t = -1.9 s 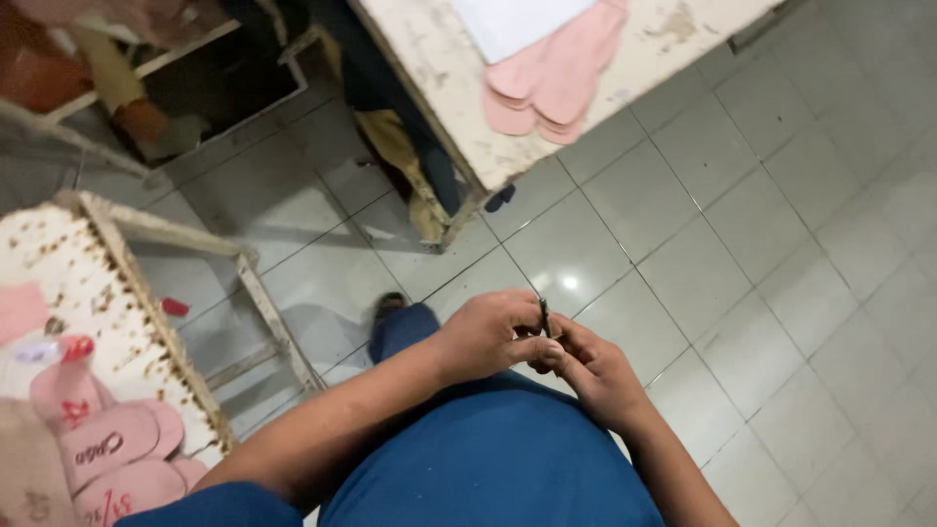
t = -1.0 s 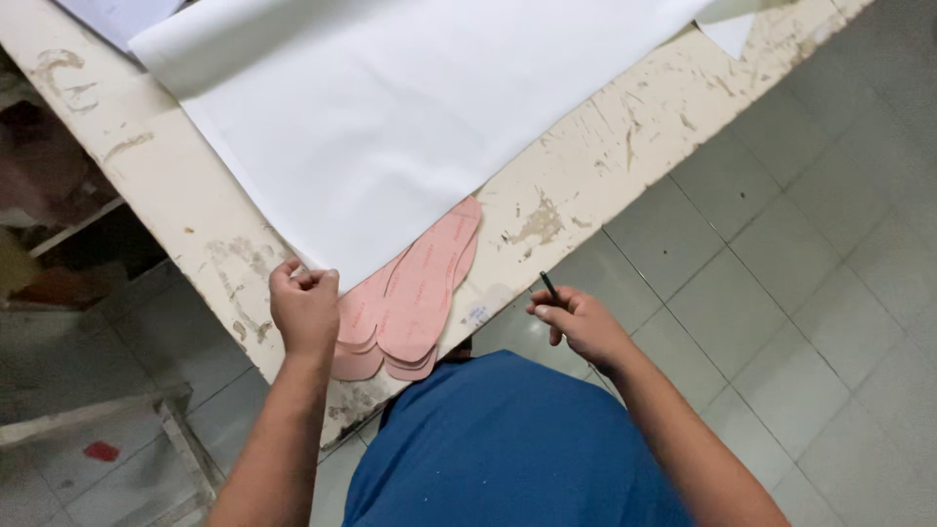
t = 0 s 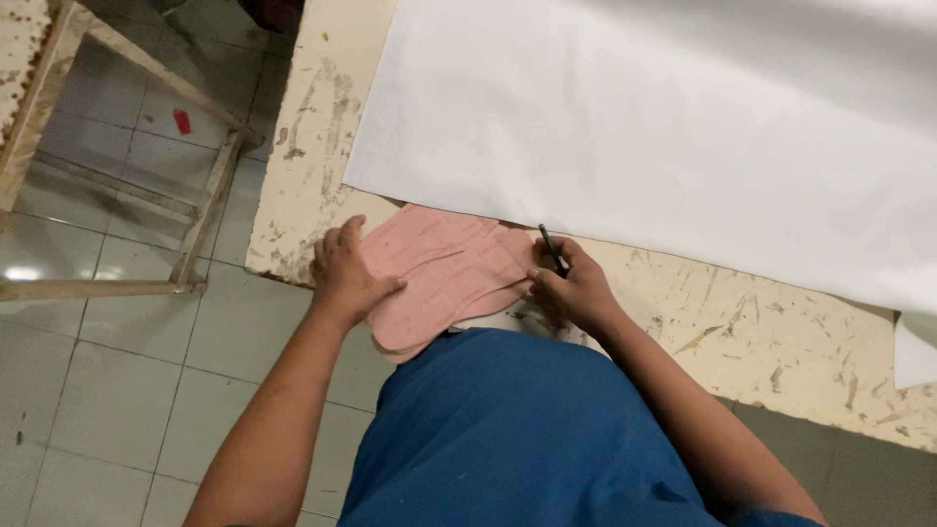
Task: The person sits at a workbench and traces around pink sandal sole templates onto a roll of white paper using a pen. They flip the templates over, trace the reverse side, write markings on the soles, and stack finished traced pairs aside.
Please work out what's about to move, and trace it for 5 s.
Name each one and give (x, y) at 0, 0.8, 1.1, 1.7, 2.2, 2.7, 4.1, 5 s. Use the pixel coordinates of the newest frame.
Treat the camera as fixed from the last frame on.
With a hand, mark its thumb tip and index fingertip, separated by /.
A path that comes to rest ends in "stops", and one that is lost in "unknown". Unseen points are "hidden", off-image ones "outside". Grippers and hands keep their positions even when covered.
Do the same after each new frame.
black pen: (552, 249) (545, 288) (640, 278) (604, 189) (607, 192) (608, 188) (588, 190) (575, 196)
pink double-sole template with red print: (444, 272) (453, 275) (534, 221) (502, 150) (504, 152) (506, 126) (492, 148) (493, 157)
stack of plain pink sole templates: (433, 307) (441, 303) (454, 287) (454, 287) (456, 291) (449, 212) (424, 0) (424, 0)
left hand: (404, 285)/(359, 214) (413, 271)/(406, 221) (388, 198)/(384, 172) (422, 253)/(428, 231) (445, 253)/(433, 225) (393, 197)/(416, 183) (392, 184)/(401, 145) (384, 189)/(381, 145)
right hand: (534, 270)/(540, 245) (516, 303)/(531, 283) (599, 275)/(600, 275) (568, 195)/(587, 195) (571, 202)/(588, 199) (570, 197)/(585, 194) (568, 207)/(578, 204) (559, 212)/(573, 215)

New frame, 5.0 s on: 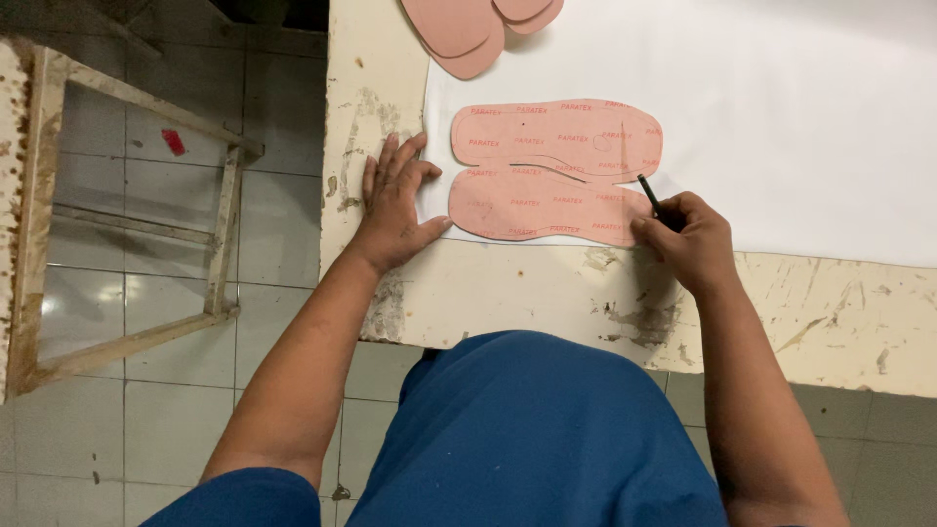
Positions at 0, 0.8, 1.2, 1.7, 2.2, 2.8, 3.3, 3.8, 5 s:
black pen: (651, 199) (646, 202) (645, 201) (641, 201) (467, 179) (487, 148) (451, 88) (680, 101) (637, 266)
left hand: (448, 226)/(436, 178) (446, 231)/(450, 193) (446, 230)/(450, 191) (533, 249)/(543, 230) (551, 253)/(560, 245) (561, 265)/(562, 232) (555, 262)/(557, 228) (552, 273)/(563, 226) (565, 218)/(562, 218)
right hand: (637, 220)/(651, 219) (636, 223)/(647, 224) (635, 222)/(648, 226) (632, 213)/(652, 212) (450, 199)/(460, 194) (479, 157)/(483, 153) (430, 99)/(440, 97) (663, 100)/(666, 100) (620, 263)/(623, 254)

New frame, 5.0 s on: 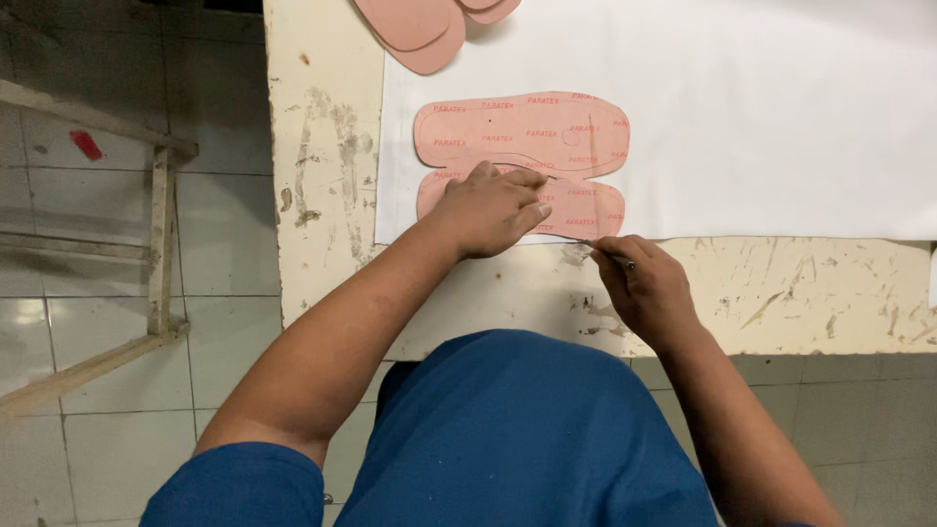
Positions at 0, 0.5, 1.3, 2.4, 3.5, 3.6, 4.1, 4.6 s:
black pen: (615, 258) (635, 265) (481, 249) (534, 159) (597, 177) (655, 176) (743, 200) (817, 200)
pink double-sole template with red print: (523, 165) (523, 165) (523, 165) (523, 165) (523, 165) (523, 165) (631, 157) (710, 157)
left hand: (542, 213)/(537, 212) (540, 203)/(540, 203) (545, 152)/(540, 181) (501, 233)/(514, 208) (505, 225)/(514, 210) (501, 226)/(513, 209) (476, 199)/(470, 159) (599, 227)/(592, 189)
right hand: (598, 255)/(600, 246) (614, 259)/(618, 250) (471, 261)/(464, 246) (524, 161)/(520, 154) (586, 181)/(587, 175) (635, 166)/(628, 171) (698, 206)/(704, 215) (773, 208)/(797, 197)

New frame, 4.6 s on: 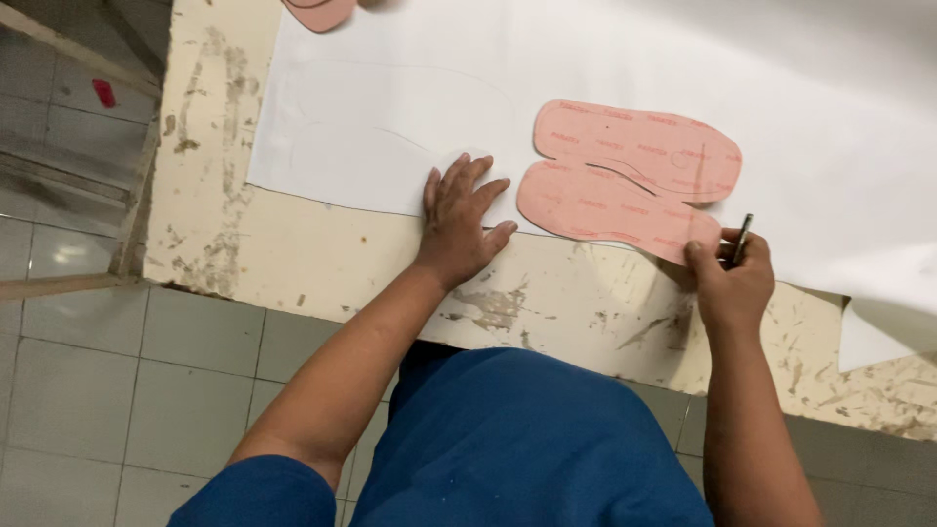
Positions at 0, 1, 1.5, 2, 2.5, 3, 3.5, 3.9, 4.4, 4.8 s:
black pen: (739, 242) (718, 244) (713, 244) (696, 244) (560, 166) (555, 141) (554, 78) (751, 130) (710, 212) (713, 285)
pink double-sole template with red print: (630, 177) (611, 177) stops
left hand: (505, 226)/(502, 187) (504, 221)/(500, 191) (502, 222)/(500, 194) (506, 228)/(521, 211) (582, 271)/(586, 222) (585, 274)/(593, 223) (581, 274)/(592, 225) (583, 279)/(596, 222) (581, 272)/(602, 220) (604, 237)/(597, 228)
right hand: (694, 243)/(723, 236) (680, 265)/(706, 238) (681, 262)/(699, 237) (678, 257)/(692, 237) (551, 172)/(551, 170) (545, 151)/(549, 148) (533, 80)/(542, 87) (733, 129)/(735, 130) (695, 211)/(697, 204) (695, 281)/(704, 273)

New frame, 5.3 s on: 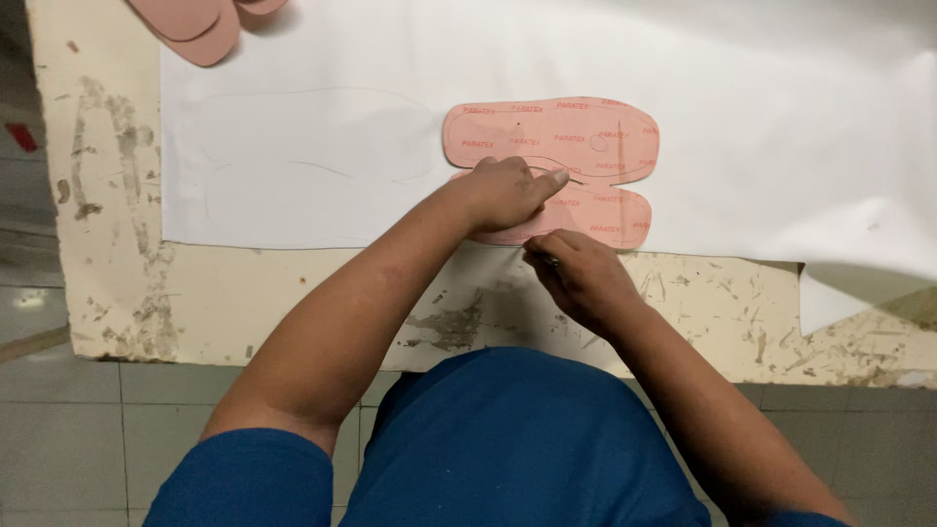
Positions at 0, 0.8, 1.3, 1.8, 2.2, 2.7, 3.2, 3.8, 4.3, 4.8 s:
black pen: (546, 258) (585, 173) (556, 166) (624, 189) (647, 212) outside outside (780, 347) (804, 226) (896, 209)
pink double-sole template with red print: (549, 173) (549, 173) (549, 173) (549, 173) (546, 170) (732, 185) (732, 185) (732, 185) (725, 184) (812, 145)
large white sheet: (571, 82) (571, 82) (571, 82) (571, 82) (571, 82) (653, 83) (697, 91) (631, 85) stops
left hand: (567, 190)/(550, 200) (516, 226)/(528, 209) (519, 231)/(528, 210) (516, 233)/(525, 208) (509, 231)/(515, 194) (475, 214)/(463, 174) (567, 247)/(536, 201) (589, 243)/(567, 194) (608, 243)/(604, 202) (608, 242)/(590, 198)
right hand: (530, 263)/(529, 249) (571, 174)/(569, 168) (542, 171)/(539, 163) (613, 189)/(614, 182) (625, 221)/(627, 221) outside outside (755, 356)/(736, 355) (773, 237)/(786, 222) (838, 206)/(838, 204)

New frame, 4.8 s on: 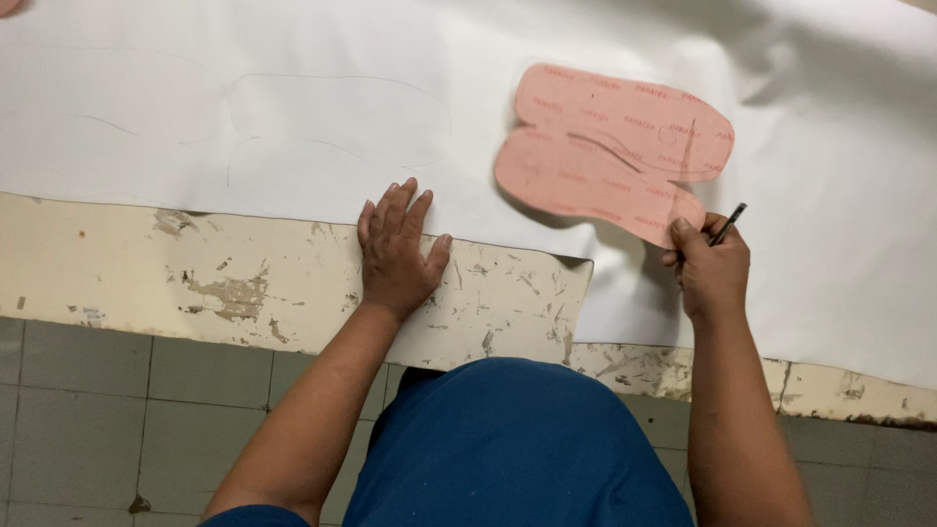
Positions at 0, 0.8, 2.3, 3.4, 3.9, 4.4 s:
black pen: (723, 230) (673, 238) (668, 238) (482, 159) (480, 105) (693, 149)
pink double-sole template with red print: (615, 154) (552, 183) stops
left hand: (444, 240)/(424, 194) (451, 233)/(448, 199) (450, 229)/(446, 198) (545, 280)/(546, 228) (544, 280)/(553, 228) (545, 282)/(556, 223)
right hand: (673, 223)/(677, 223) (640, 241)/(642, 231) (634, 246)/(640, 245) (464, 172)/(471, 173) (466, 114)/(472, 114) (677, 150)/(678, 147)

